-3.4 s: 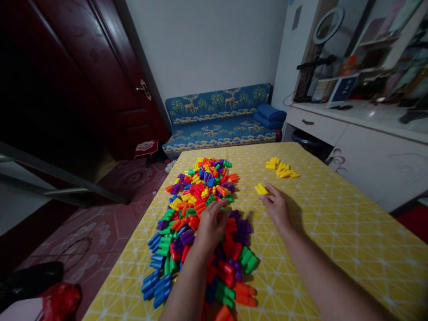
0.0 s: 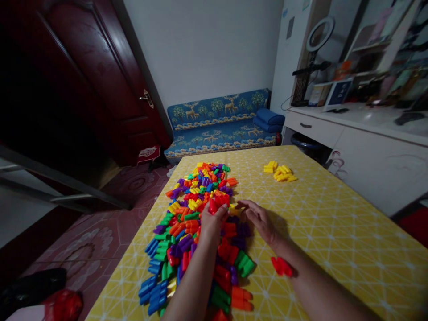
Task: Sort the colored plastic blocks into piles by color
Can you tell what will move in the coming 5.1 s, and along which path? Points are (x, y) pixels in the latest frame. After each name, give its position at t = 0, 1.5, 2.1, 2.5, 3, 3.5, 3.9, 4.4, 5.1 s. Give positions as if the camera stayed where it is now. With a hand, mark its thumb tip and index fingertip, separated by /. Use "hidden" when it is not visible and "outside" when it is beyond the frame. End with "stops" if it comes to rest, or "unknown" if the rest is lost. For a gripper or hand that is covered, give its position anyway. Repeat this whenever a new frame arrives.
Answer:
red block: (282, 266) (282, 266) (230, 217) (251, 207) (254, 200) hidden hidden hidden hidden
red block: (222, 201) hidden (231, 209) (252, 203) (250, 195) (249, 195) (247, 194) (248, 194) (307, 196)
red block: (213, 206) hidden (218, 215) (225, 221) stops
right hand: (245, 209)/(238, 203) (261, 237)/(260, 234) (241, 214)/(237, 207) (251, 205)/(254, 200) (261, 209)/(261, 203) (248, 208)/(245, 194) (245, 207)/(244, 194) (245, 207)/(245, 194) (293, 202)/(301, 194)

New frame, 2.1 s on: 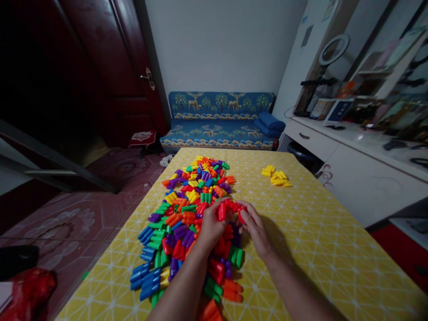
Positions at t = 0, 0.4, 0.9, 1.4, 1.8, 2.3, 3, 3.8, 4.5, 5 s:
red block: (241, 215) (254, 207) (257, 201) hidden hidden hidden hidden (311, 214) stops
red block: (231, 206) (250, 203) (248, 194) (247, 194) (245, 193) (246, 194) (302, 202) (306, 205) stops
red block: (222, 211) (229, 218) (229, 218) (229, 219) (229, 219) (230, 219) (229, 220) (258, 212) (295, 207) (295, 207)
left hand: (230, 213)/(230, 199) (227, 223)/(238, 205) (228, 223)/(238, 208) (228, 224)/(238, 208) (228, 224)/(239, 208) (229, 224)/(239, 209) (227, 226)/(238, 209) (230, 215)/(236, 204) (224, 212)/(228, 204) (217, 213)/(223, 206)
right hand: (242, 212)/(237, 205) (249, 205)/(252, 200) (257, 209)/(258, 204) (244, 207)/(243, 194) (242, 205)/(241, 193) (241, 206)/(242, 193) (287, 207)/(295, 200) (262, 211)/(263, 210) (261, 212)/(261, 204) (233, 218)/(228, 205)

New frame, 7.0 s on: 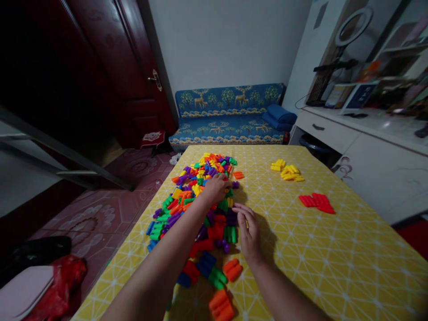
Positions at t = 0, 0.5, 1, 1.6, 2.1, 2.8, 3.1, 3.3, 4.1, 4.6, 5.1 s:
red block: hidden (221, 197) (228, 210) (243, 211) (240, 213) (239, 213) (245, 208) (245, 209) (236, 215) (257, 206) (314, 205)
small red block: hidden hidden hidden hidden hidden hidden hidden hidden (233, 222) (248, 222) (248, 222)
left hand: (224, 190)/(231, 188) (209, 200)/(218, 200) (218, 207)/(222, 202) (216, 204)/(215, 198) (212, 207)/(216, 201) (213, 208)/(214, 205) (219, 209)/(216, 216) (223, 210)/(217, 220) (227, 214)/(220, 220) (220, 208)/(217, 212) (219, 207)/(216, 212)
right hand: (241, 214)/(233, 210) (238, 213)/(233, 208) (232, 214)/(236, 202) (244, 213)/(244, 208) (241, 210)/(241, 210) (242, 211)/(242, 211) (247, 209)/(250, 208) (247, 210)/(248, 204) (236, 216)/(235, 205) (257, 205)/(256, 200) (304, 204)/(313, 195)

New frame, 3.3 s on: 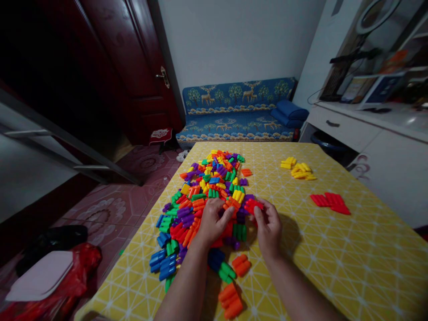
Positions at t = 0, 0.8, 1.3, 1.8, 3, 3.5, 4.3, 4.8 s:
red block: (254, 206) (245, 212) (267, 203) (328, 205) (321, 209) stops
small red block: hidden (242, 219) (258, 219) stops
orange block: (231, 204) (233, 207) (228, 202) (227, 201) (255, 201) (253, 201) (240, 212) (268, 192)
orange block: hidden hidden hidden hidden hidden (206, 204) (233, 202) (264, 191)
left hand: (232, 206)/(226, 216) (236, 210)/(229, 216) (229, 204)/(225, 208) (228, 203)/(225, 208) (200, 200)/(201, 193) (202, 213)/(210, 199) (232, 204)/(228, 198) (225, 204)/(230, 201)
right hand: (257, 207)/(257, 201) (245, 213)/(244, 202) (266, 203)/(266, 197) (316, 203)/(327, 194) (254, 203)/(255, 203) (252, 203)/(254, 202) (242, 215)/(240, 211) (266, 191)/(266, 191)

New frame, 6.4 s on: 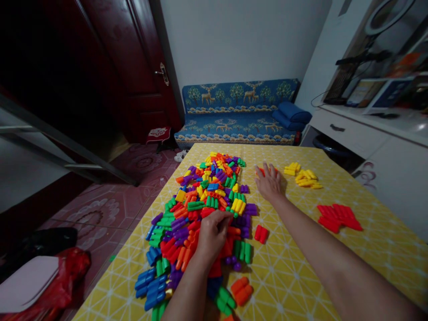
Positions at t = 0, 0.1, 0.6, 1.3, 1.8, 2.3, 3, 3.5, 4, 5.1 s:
yellow block: (238, 207) (238, 207) (238, 207) (238, 207) (238, 207) (238, 207) (238, 207) (238, 207) (239, 216) (240, 219)
bunch of yellow blocks: (304, 176) (304, 176) (306, 178) (314, 179) stops
left hand: (229, 219)/(236, 218) (229, 219)/(236, 218) (230, 220)/(236, 219) (230, 220)/(236, 219) (229, 220)/(236, 219) (229, 220)/(236, 219) (221, 216)/(228, 211) (228, 223)/(228, 207) (228, 224)/(231, 215) (225, 219)/(230, 211)
right hand: (257, 179)/(257, 168) (257, 178)/(261, 166) (287, 173)/(284, 168) (294, 177)/(290, 173) (274, 179)/(276, 183) (269, 202)/(262, 198) (249, 222)/(246, 207) (242, 226)/(232, 208) (244, 222)/(238, 210) (244, 224)/(240, 213)

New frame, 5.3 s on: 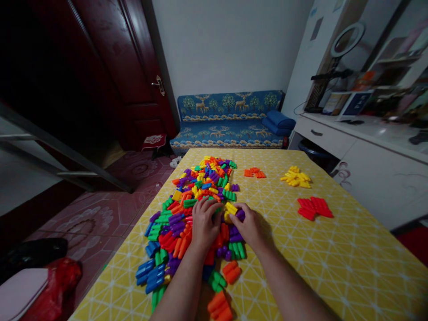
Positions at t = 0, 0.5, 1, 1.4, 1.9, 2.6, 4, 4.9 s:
yellow block: (231, 208) (251, 197) (290, 183) stops
purple block: hidden hidden hidden hidden hidden (237, 214) (265, 206) (264, 199)
left hand: (219, 212)/(223, 206) (223, 214)/(226, 206) (223, 214)/(226, 208) (224, 214)/(227, 211) (246, 238)/(254, 220) (234, 212)/(234, 207) (237, 217)/(239, 216) (235, 237)/(242, 223)
right hand: (233, 215)/(234, 207) (253, 201)/(252, 199) unknown

